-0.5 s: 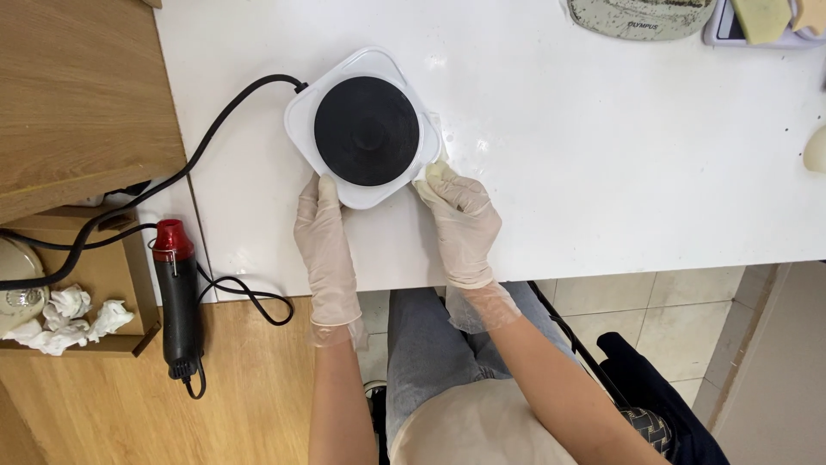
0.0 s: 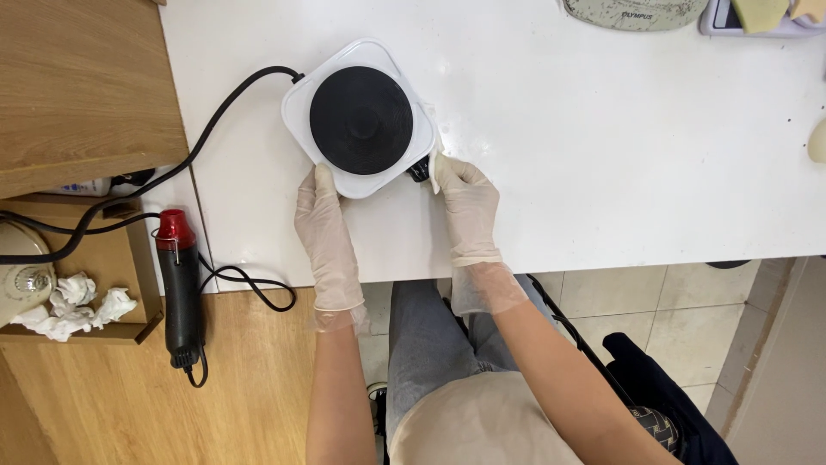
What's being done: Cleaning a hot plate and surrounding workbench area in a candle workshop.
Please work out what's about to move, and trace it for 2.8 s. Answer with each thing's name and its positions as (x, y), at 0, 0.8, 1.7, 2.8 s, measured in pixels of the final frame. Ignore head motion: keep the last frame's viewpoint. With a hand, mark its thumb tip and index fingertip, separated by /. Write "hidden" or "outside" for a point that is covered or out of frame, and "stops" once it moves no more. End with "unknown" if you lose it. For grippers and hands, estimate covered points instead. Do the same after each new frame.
crumpled white wipe: (435, 169) (429, 175) (421, 175) (419, 177)
left hand: (323, 169)/(329, 163) (323, 166)/(331, 162) (313, 163)/(324, 159) (309, 159)/(318, 158)
right hand: (437, 161)/(435, 167) (429, 169)/(436, 166) (423, 167)/(431, 163) (430, 147)/(419, 165)

